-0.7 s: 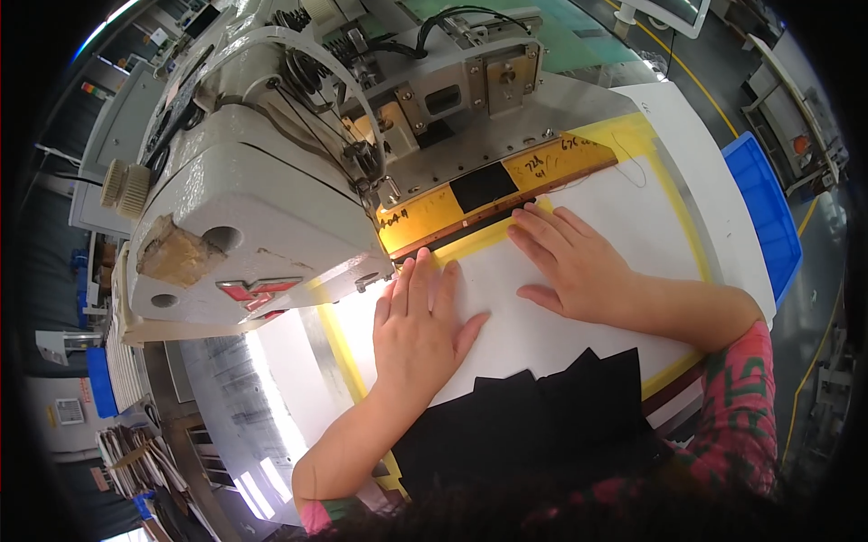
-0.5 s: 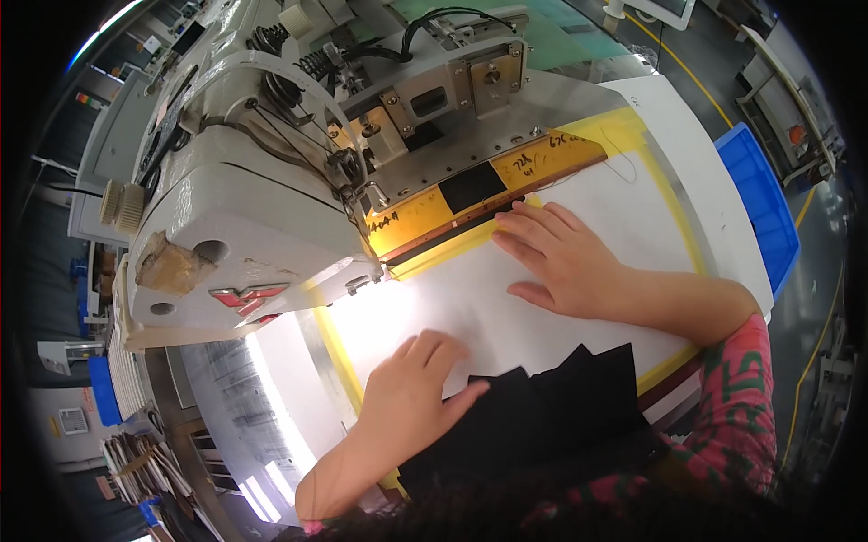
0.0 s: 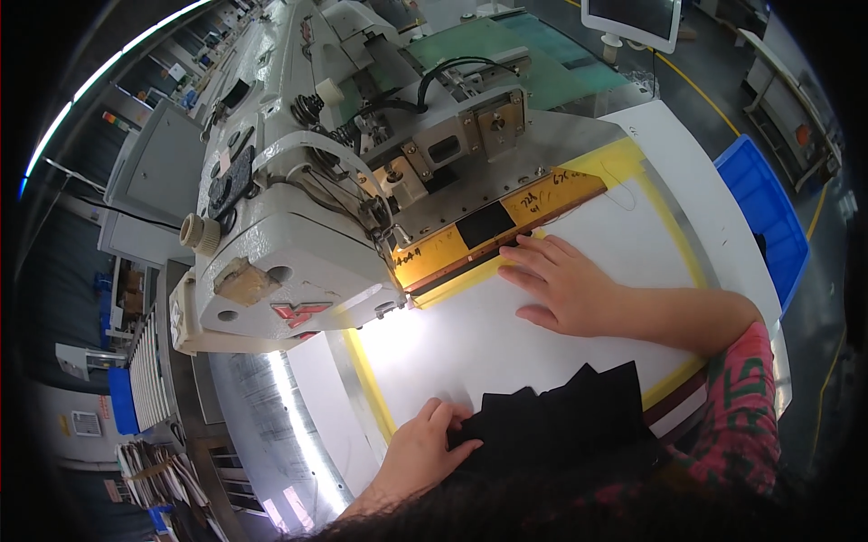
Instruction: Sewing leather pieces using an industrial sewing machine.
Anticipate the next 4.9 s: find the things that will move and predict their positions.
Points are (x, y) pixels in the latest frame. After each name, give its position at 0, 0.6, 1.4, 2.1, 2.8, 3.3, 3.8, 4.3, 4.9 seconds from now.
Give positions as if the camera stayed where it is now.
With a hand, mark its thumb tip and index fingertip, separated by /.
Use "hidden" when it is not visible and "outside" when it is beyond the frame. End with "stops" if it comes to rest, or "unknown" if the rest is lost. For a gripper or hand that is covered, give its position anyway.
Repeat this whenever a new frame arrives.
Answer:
black leather piece: (522, 444) (529, 442) (494, 308) stops
left hand: (473, 436)/(463, 426) (475, 444)/(459, 426) (478, 343)/(452, 300) (479, 346)/(447, 298) (476, 342)/(448, 298) (473, 335)/(448, 294) (476, 337)/(453, 292) (485, 346)/(454, 298) (483, 346)/(451, 294)
right hand: (522, 314)/(507, 269) (516, 351)/(496, 336) (513, 253)/(514, 241) (507, 251)/(523, 241) (475, 323)/(456, 289) (512, 300)/(496, 259) (510, 325)/(489, 280) (516, 314)/(502, 264) (495, 328)/(479, 280)

